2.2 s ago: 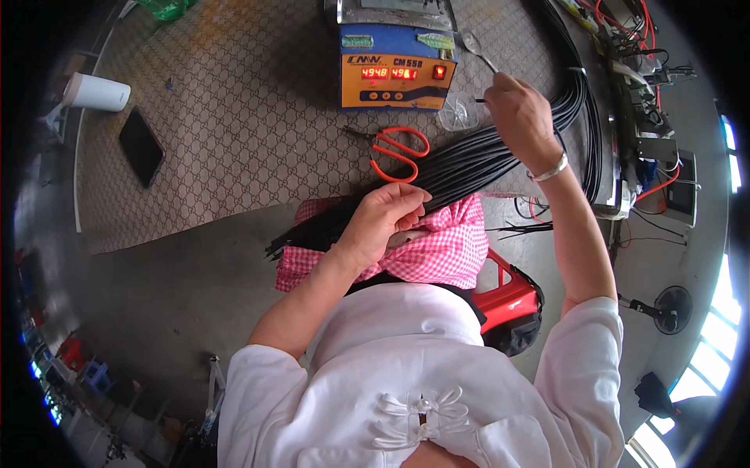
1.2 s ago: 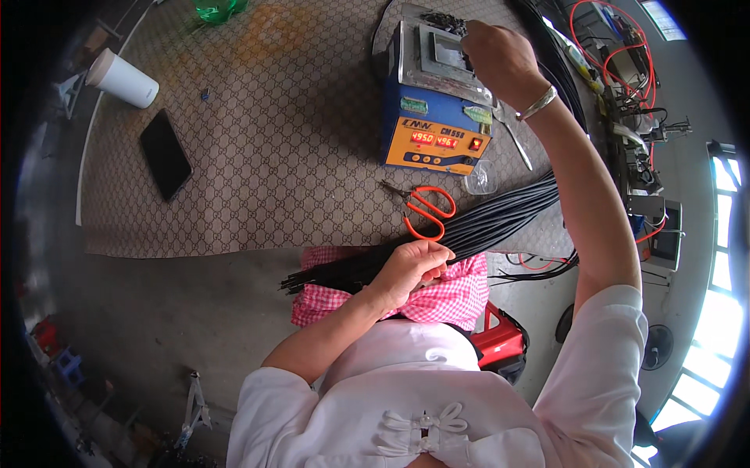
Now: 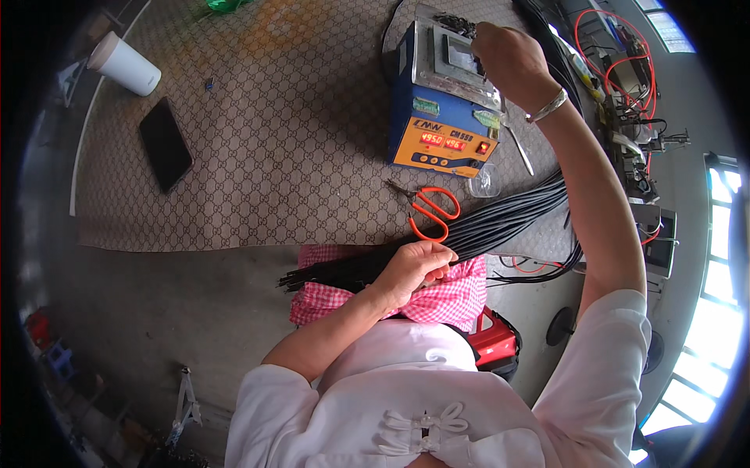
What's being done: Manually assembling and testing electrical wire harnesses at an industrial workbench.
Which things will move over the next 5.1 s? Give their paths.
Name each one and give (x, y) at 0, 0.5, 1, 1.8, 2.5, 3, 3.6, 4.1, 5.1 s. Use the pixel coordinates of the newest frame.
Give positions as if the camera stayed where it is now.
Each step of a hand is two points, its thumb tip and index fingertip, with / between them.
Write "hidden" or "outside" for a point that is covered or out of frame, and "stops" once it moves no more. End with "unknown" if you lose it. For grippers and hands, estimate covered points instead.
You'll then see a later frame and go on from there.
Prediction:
black cable: (476, 60) (475, 62) (485, 57) (552, 212) (566, 223) (567, 221) (540, 221) (538, 255) (531, 266)
left hand: (449, 254)/(456, 260) (449, 254)/(456, 261) (449, 254)/(456, 260) (448, 255)/(454, 261) (448, 255)/(455, 262) (448, 255)/(455, 261) (453, 261)/(457, 266) (462, 271)/(465, 273) (459, 282)/(461, 284)
right hand: (483, 50)/(485, 50) (480, 50)/(484, 47) (493, 56)/(495, 54) (490, 66)/(489, 62) (488, 56)/(487, 54) (494, 54)/(491, 51) (535, 118)/(520, 124) (553, 176)/(539, 174) (514, 289)/(513, 288)

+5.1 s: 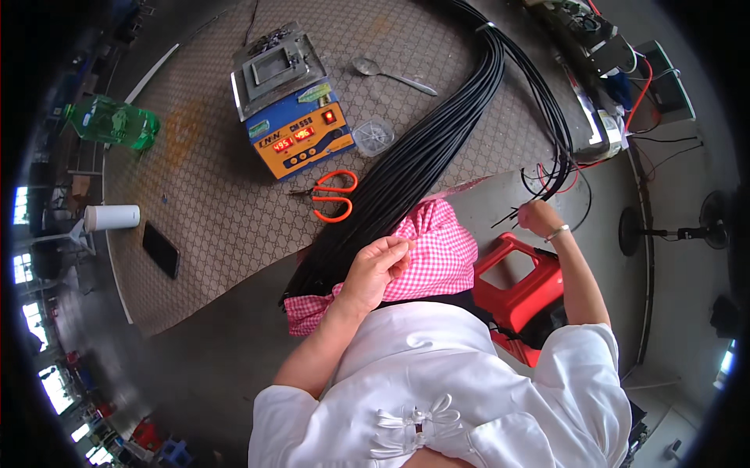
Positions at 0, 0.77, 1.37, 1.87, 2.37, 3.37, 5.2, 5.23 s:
black cable: hidden hidden (392, 226) (386, 239) (381, 246) (380, 222) (375, 206) (375, 206)
left hand: (403, 244)/(410, 245) (403, 210)/(400, 193) (366, 246)/(365, 243) (360, 243)/(367, 239) (376, 243)/(374, 239) (362, 210)/(365, 208) (357, 209)/(360, 202) (357, 209)/(359, 203)
right hand: (519, 219)/(519, 218) (524, 80)/(529, 93) (422, 214)/(420, 206) (425, 230)/(421, 225) (397, 246)/(392, 244) (390, 215)/(391, 217) (386, 211)/(388, 206) (385, 211)/(388, 206)

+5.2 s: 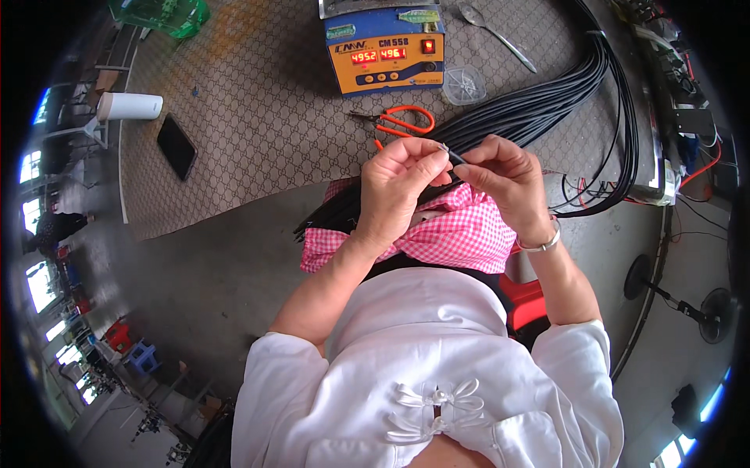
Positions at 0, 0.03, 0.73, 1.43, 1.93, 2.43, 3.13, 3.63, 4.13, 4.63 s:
left hand: (438, 156)/(442, 149) (438, 156)/(441, 149) (439, 144)/(444, 141) (427, 136)/(441, 143) (421, 131)/(443, 143) (425, 135)/(443, 145) (422, 135)/(441, 145) (422, 135)/(443, 143) (431, 137)/(446, 146) (432, 139)/(445, 150)
right hand: (465, 169)/(470, 164) (464, 169)/(470, 164) (468, 160)/(470, 161) (464, 160)/(468, 157) (469, 158)/(469, 160) (468, 158)/(467, 161) (463, 168)/(463, 166) (469, 163)/(465, 166) (479, 154)/(466, 168) (476, 156)/(463, 169)

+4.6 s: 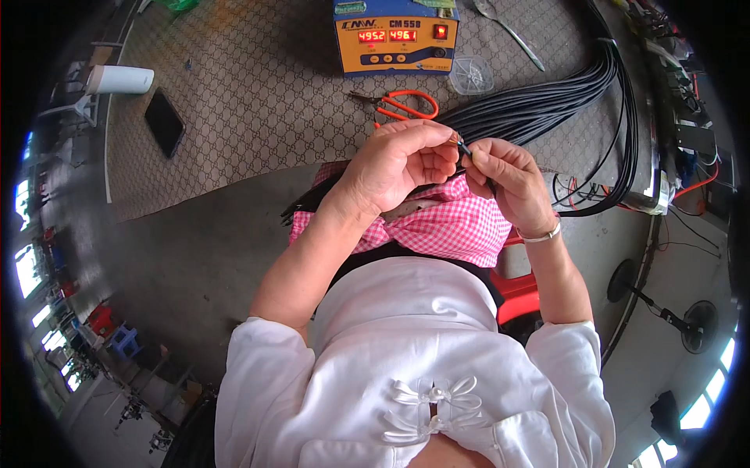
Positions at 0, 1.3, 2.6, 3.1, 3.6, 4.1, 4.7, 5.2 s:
black cable: (465, 150) (496, 77) outside outside outside outside outside outside
left hand: (439, 125)/(451, 138) (430, 166)/(436, 169) (429, 172)/(437, 176) stops
right hand: (482, 147)/(467, 159) (508, 76)/(514, 79) outside outside outside outside outside outside

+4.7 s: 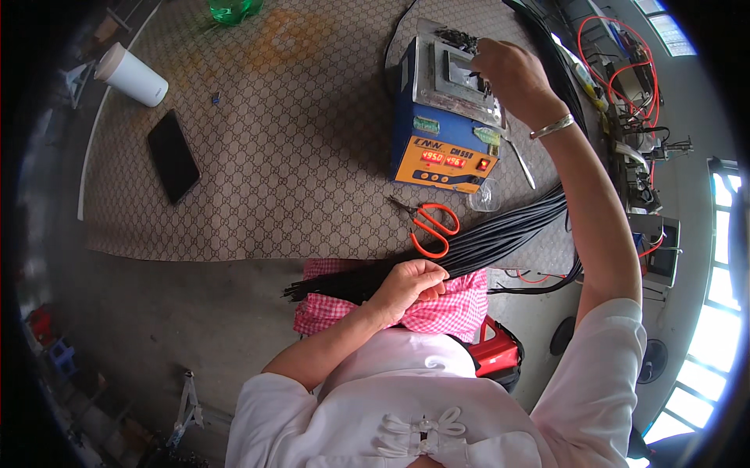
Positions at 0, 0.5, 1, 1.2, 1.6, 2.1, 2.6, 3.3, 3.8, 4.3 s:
black cable: (475, 74) (484, 74) (476, 77) (473, 77) (472, 76) (551, 160) (550, 165) (482, 79) (479, 79) (533, 217)
right hand: (488, 66)/(482, 64) (488, 65)/(493, 66) (482, 67)/(485, 67) (482, 65)/(488, 67) (482, 65)/(487, 66) (504, 81)/(496, 86) (511, 86)/(503, 84) (493, 77)/(492, 72) (491, 77)/(489, 72) (528, 148)/(519, 146)

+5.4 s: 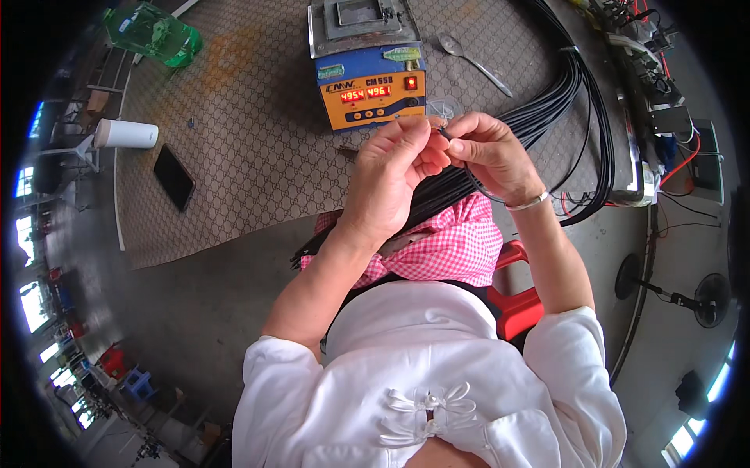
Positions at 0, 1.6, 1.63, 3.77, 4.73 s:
black cable: (469, 173) (428, 143) (428, 143) (382, 14) (393, 6)
left hand: (416, 120)/(436, 124) (416, 139)/(420, 138) (416, 138)/(419, 136) (385, 168)/(393, 167) (385, 168)/(394, 170)
right hand: (456, 141)/(451, 131) (442, 147)/(434, 147) (441, 146)/(432, 149) (387, 9)/(397, 10) outside

